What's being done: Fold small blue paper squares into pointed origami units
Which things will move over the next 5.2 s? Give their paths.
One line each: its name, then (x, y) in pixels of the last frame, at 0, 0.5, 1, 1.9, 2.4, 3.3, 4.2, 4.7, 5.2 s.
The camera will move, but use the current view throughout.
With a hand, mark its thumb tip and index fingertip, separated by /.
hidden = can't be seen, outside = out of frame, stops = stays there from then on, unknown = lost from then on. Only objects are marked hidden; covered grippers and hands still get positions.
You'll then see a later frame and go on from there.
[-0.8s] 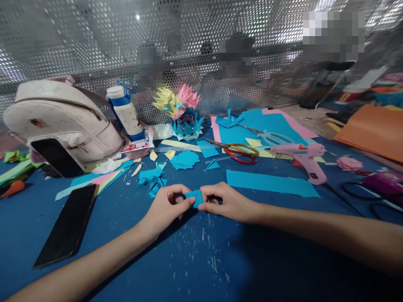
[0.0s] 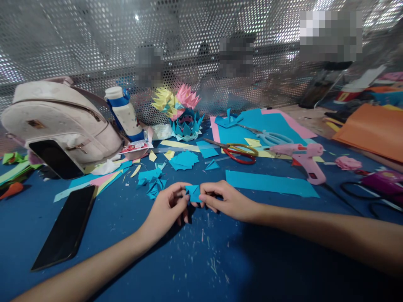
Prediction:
small folded blue paper: (194, 194) (192, 197) (190, 200) (199, 200) (201, 211) (206, 217) stops
left hand: (196, 195)/(195, 189) (199, 199)/(194, 200) (202, 202)/(193, 207) (197, 197)/(197, 216) (192, 207)/(180, 223) (196, 234)/(202, 220) (197, 233)/(200, 220) (194, 230)/(201, 219) (194, 229)/(199, 219)
right hand: (195, 199)/(204, 208) (197, 198)/(203, 208) (195, 214)/(208, 210) (198, 192)/(210, 204) (199, 197)/(205, 201) (200, 205)/(200, 206) (205, 204)/(200, 207) (202, 210)/(204, 211) (200, 201)/(203, 203)

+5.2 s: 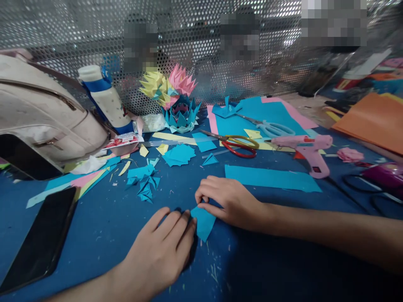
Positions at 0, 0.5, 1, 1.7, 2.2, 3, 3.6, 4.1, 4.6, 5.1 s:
small folded blue paper: (203, 222) (203, 224) (203, 227) (205, 226) (206, 225) (205, 225) (203, 234) (208, 236) (205, 232) (205, 233)
left hand: (191, 236)/(197, 222) (191, 235)/(198, 223) (191, 234)/(198, 221) (191, 239)/(202, 221) (191, 242)/(203, 222) (193, 245)/(204, 233) (209, 274)/(210, 258) (201, 269)/(208, 248) (202, 270)/(207, 246) (193, 251)/(200, 233)
right hand: (198, 201)/(201, 203) (199, 206)/(201, 208) (200, 214)/(207, 215) (201, 216)/(201, 210) (204, 216)/(205, 209) (203, 213)/(202, 210) (199, 224)/(201, 214) (199, 225)/(200, 218) (195, 217)/(197, 217) (198, 215)/(200, 215)

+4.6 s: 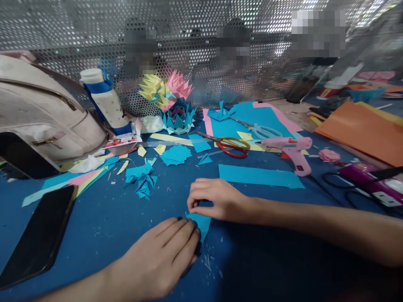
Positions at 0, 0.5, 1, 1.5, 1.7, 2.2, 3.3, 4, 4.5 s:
left hand: (198, 256)/(203, 236) (190, 241)/(197, 226) (190, 242)/(196, 225) (189, 242)/(196, 225) (190, 242)/(196, 225) (187, 242)/(195, 225) (187, 245)/(195, 230) (187, 240)/(196, 226) (187, 241)/(198, 226)
right hand: (192, 211)/(194, 211) (195, 209)/(197, 210) (197, 206)/(202, 210) (197, 208)/(202, 211) (198, 211)/(204, 213) (196, 214)/(198, 209) (208, 219)/(217, 222) (199, 213)/(202, 213) (197, 216)/(201, 216)

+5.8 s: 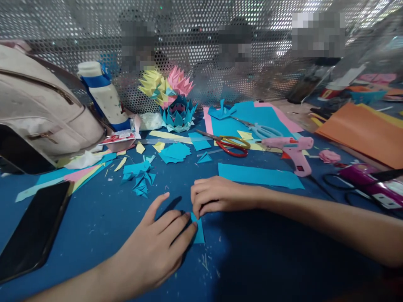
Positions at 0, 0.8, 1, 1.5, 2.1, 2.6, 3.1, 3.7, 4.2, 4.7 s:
right hand: (199, 217)/(198, 220) (192, 217)/(195, 216) (192, 217)/(194, 217) (192, 219)/(194, 217) (192, 219)/(194, 217) (206, 227)/(200, 223) (201, 217)/(196, 216) (198, 219)/(198, 218) (194, 219)/(193, 214) (189, 218)/(194, 215)

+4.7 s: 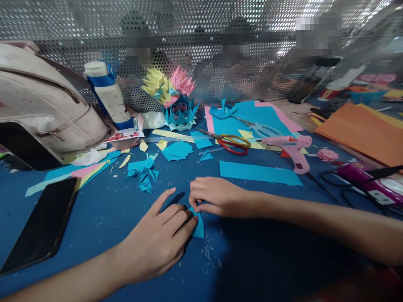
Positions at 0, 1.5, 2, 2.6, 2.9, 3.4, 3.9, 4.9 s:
left hand: (187, 234)/(199, 219) (187, 235)/(205, 220) (186, 235)/(201, 221) (191, 246)/(197, 230) (191, 248)/(197, 231) (190, 238)/(197, 223) (191, 237)/(197, 224) (190, 234)/(198, 221)
right hand: (193, 212)/(197, 210) (207, 213)/(200, 211) (195, 216)/(197, 206) (199, 217)/(201, 209) (203, 214)/(202, 212) (198, 204)/(200, 203) (198, 204)/(199, 204) (217, 213)/(218, 217)

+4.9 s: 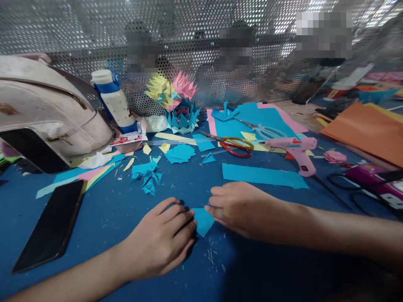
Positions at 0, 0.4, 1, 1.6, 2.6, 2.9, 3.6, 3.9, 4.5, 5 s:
left hand: (193, 237)/(200, 224) (190, 231)/(204, 220) (190, 234)/(204, 220) (196, 246)/(211, 227) (195, 244)/(212, 226) (195, 243)/(212, 223) (194, 241)/(212, 226) (194, 240)/(212, 226) (195, 242)/(213, 226) (192, 240)/(213, 226)
right hand: (220, 216)/(220, 220) (206, 211)/(210, 207) (215, 226)/(214, 215) (211, 221)/(212, 219) (208, 214)/(210, 213) (208, 215)/(209, 213) (210, 215)/(212, 213) (212, 218)/(211, 217) (221, 221)/(223, 217) (214, 223)/(211, 218)

